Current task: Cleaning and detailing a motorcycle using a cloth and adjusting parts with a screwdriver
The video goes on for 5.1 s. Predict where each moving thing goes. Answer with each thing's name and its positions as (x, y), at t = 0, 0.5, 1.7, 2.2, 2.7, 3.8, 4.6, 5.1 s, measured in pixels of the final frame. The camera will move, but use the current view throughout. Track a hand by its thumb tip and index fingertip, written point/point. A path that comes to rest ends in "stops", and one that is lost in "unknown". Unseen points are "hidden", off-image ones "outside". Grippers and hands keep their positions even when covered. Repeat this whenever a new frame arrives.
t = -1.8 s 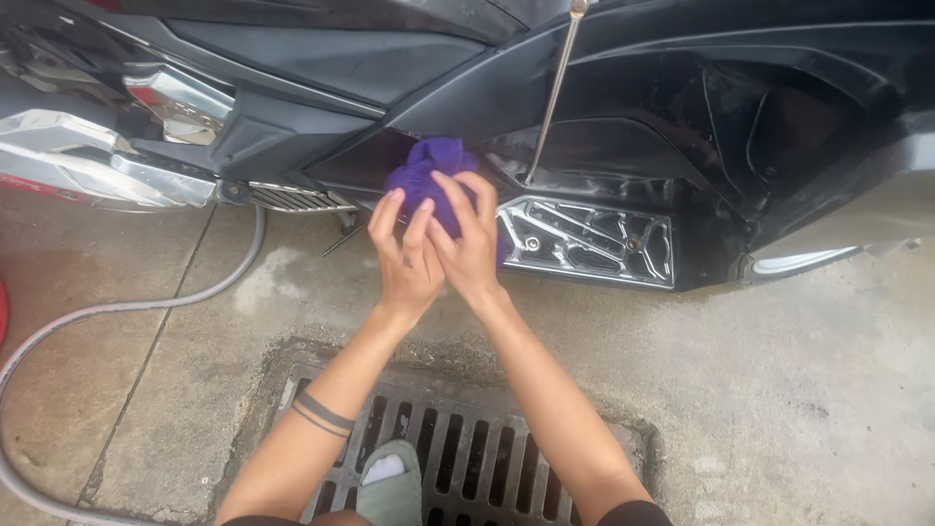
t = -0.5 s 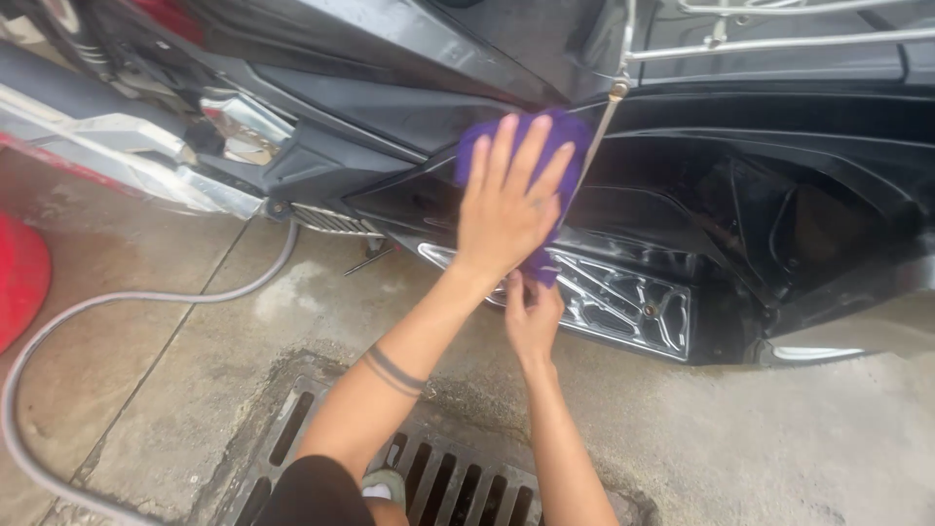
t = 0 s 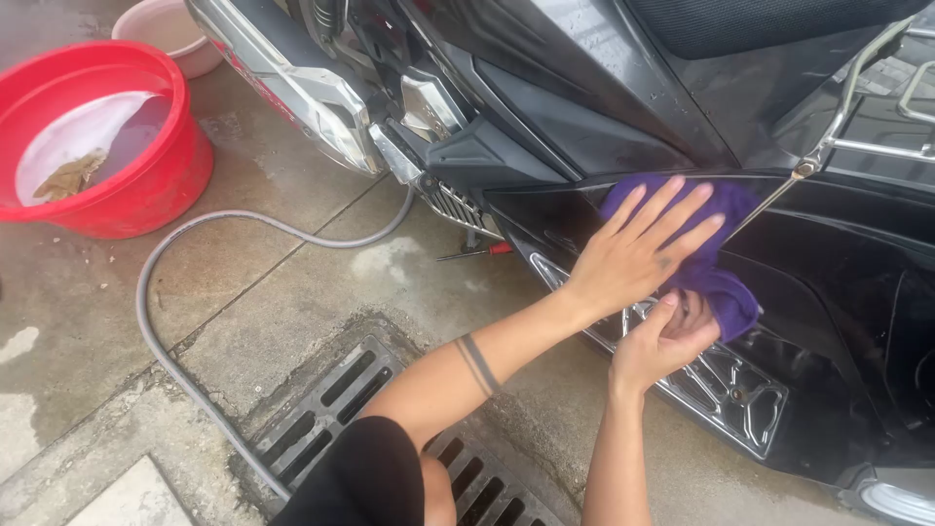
purple microfiber cloth: (684, 245) (656, 275) (667, 231) (633, 224) (716, 152) (579, 110) (583, 84) (569, 92)
left hand: (686, 241)/(728, 216) (646, 275)/(693, 248) (593, 256)/(600, 221) (556, 301)/(565, 289) (575, 145)/(569, 119) (440, 63)/(442, 58) (486, 77)/(489, 52) (447, 70)/(444, 64)
right hand: (671, 297)/(711, 293) (644, 309)/(681, 310) (644, 225)/(644, 191) (604, 214)/(641, 186) (713, 133)/(780, 92) (546, 103)/(578, 59) (545, 84)/(561, 12) (539, 92)/(545, 18)

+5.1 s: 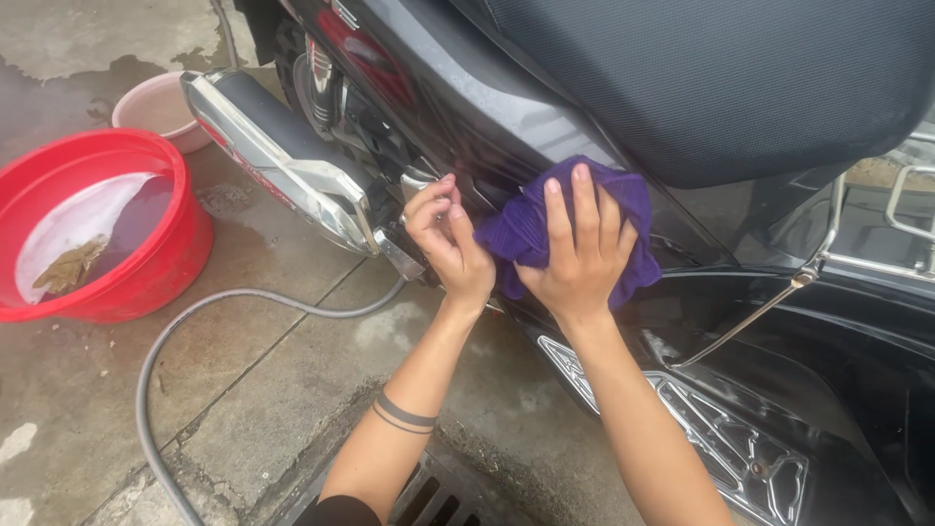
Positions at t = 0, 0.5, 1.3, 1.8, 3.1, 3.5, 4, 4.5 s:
purple microfiber cloth: (570, 231) (579, 204) (591, 205) (561, 185) (577, 207) (590, 300) (546, 266) (471, 241)
left hand: (448, 206)/(446, 202) (448, 213)/(445, 201) (462, 217)/(455, 197) (466, 217)/(462, 196) (466, 218)/(463, 195) (513, 267)/(506, 239) (526, 280)/(537, 273) (489, 242)/(450, 225)
right hand: (540, 223)/(544, 172) (528, 212)/(544, 149) (564, 197)/(551, 149) (541, 167)/(518, 130) (562, 195)/(547, 152) (583, 282)/(612, 255) (573, 298)/(586, 250) (630, 329)/(626, 320)

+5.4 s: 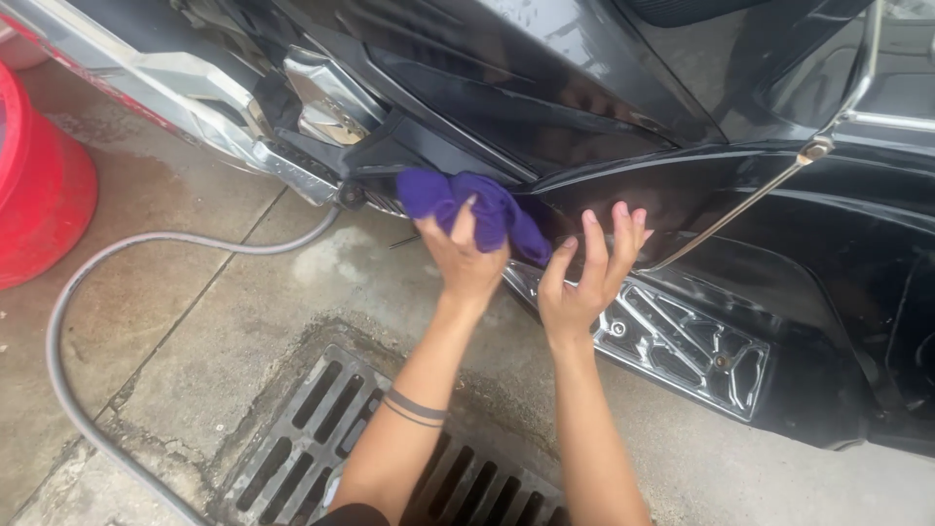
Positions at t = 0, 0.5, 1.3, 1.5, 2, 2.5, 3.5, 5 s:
purple microfiber cloth: (470, 210) (519, 260) (483, 257) (509, 275) (322, 173) (343, 178) (419, 224) outside
left hand: (490, 207)/(463, 187) (527, 266)/(523, 262) (506, 275)/(497, 262) (500, 284)/(507, 265) (337, 160)/(304, 144) (370, 193)/(344, 161) (459, 230)/(460, 198) outside
right hand: (574, 234)/(586, 213) (628, 240)/(611, 230) (599, 244)/(584, 237) (576, 242)/(559, 235) (533, 243)/(520, 235) (506, 244)/(490, 238) (548, 241)/(544, 222) (261, 70)/outside

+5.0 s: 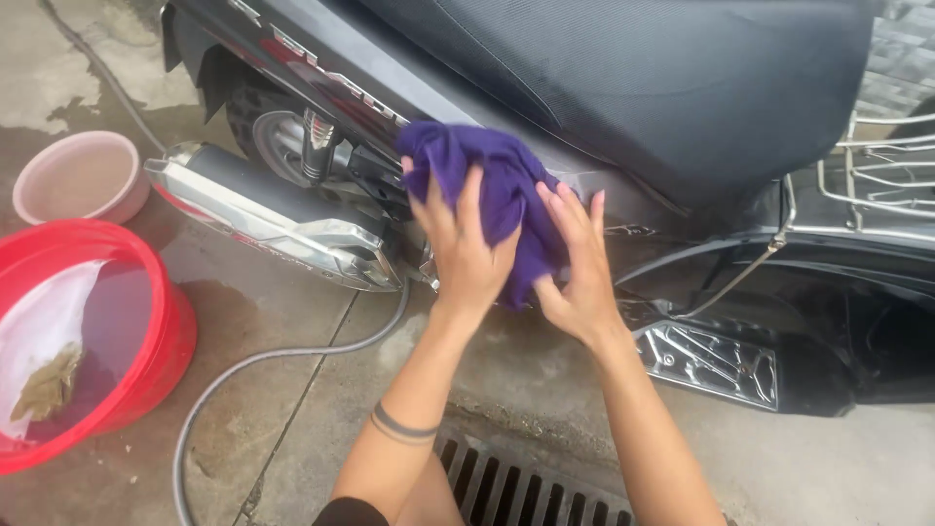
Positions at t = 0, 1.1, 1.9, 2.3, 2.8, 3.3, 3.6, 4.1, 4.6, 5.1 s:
purple microfiber cloth: (489, 197) (508, 218) (504, 196) (348, 114) (297, 85) (379, 167) (321, 114) (323, 132) (325, 115) (303, 104)
left hand: (514, 215)/(488, 174) (485, 265)/(478, 252) (386, 160)/(397, 131) (276, 122)/(273, 96) (247, 130)/(241, 92) (302, 163)/(307, 135) (222, 106)/(223, 72) (154, 86)/(166, 54) (203, 92)/(216, 65) (199, 104)/(183, 75)
right hand: (524, 263)/(544, 204) (534, 168)/(513, 143) (523, 187)/(529, 180) (366, 122)/(380, 115) (299, 59)/(295, 36) (370, 183)/(395, 148) (293, 88)/(322, 95) (305, 99)/(335, 89) (321, 80)/(337, 67) (315, 112)/(334, 72)

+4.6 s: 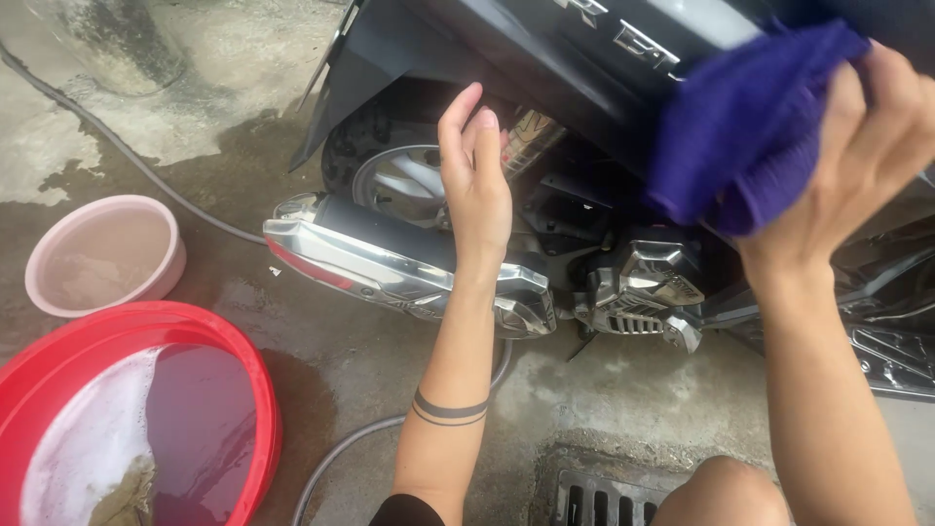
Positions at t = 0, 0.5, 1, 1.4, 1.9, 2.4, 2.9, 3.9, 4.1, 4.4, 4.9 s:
purple microfiber cloth: (752, 129) (656, 121) (706, 182) (881, 286) (744, 296) (703, 297) (669, 260) (693, 339) (628, 345) (575, 338) (408, 286)
left hand: (486, 121)/(478, 87) (508, 137)/(488, 100) (693, 205)/(684, 163) (785, 265)/(784, 229) (725, 303)/(771, 273) (709, 336)/(724, 311) (672, 275)/(703, 269) (622, 364)/(630, 342) (590, 345)/(594, 323) (567, 368)/(552, 330) (450, 314)/(442, 273)
right hand: (765, 81)/(820, 59) (695, 129)/(716, 74) (695, 180)/(681, 155) (892, 270)/(927, 250) (697, 349)/(718, 334) (721, 351)/(718, 347) (713, 341)/(711, 334) (635, 319)/(662, 313) (616, 323)/(638, 312) (573, 356)/(586, 336) (517, 312)/(518, 286)

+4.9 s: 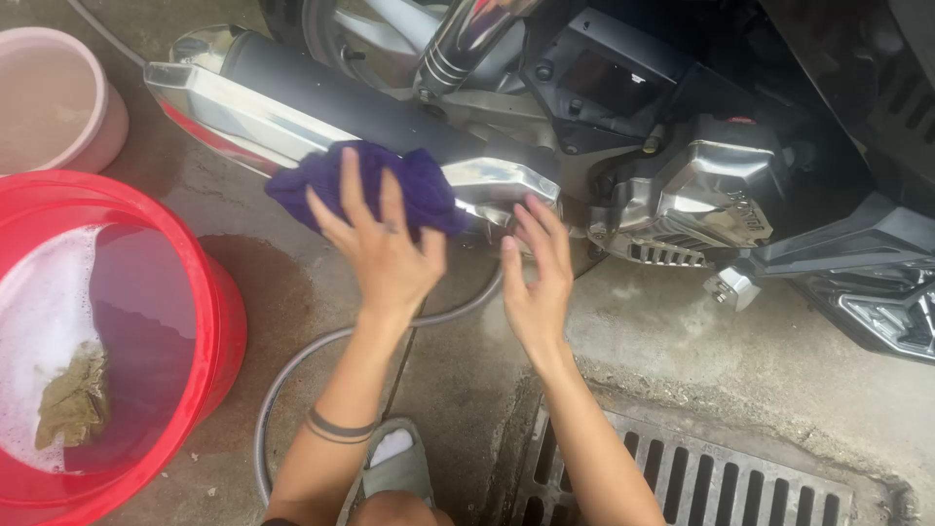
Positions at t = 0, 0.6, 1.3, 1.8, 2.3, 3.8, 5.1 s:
purple microfiber cloth: (365, 193) (491, 223) (258, 131) (211, 120) (370, 215) (297, 106) (509, 204)
left hand: (425, 234)/(412, 178) (512, 239)/(527, 210) (269, 123)/(161, 99) (252, 111)/(162, 113) (380, 272)/(321, 188) (235, 134)/(175, 99) (497, 192)/(515, 175)
right hand: (512, 242)/(518, 207) (530, 245)/(537, 231) (383, 187)/(384, 158) (398, 187)/(379, 157) (395, 250)/(409, 153) (307, 104)/(293, 82) (566, 251)/(572, 215)

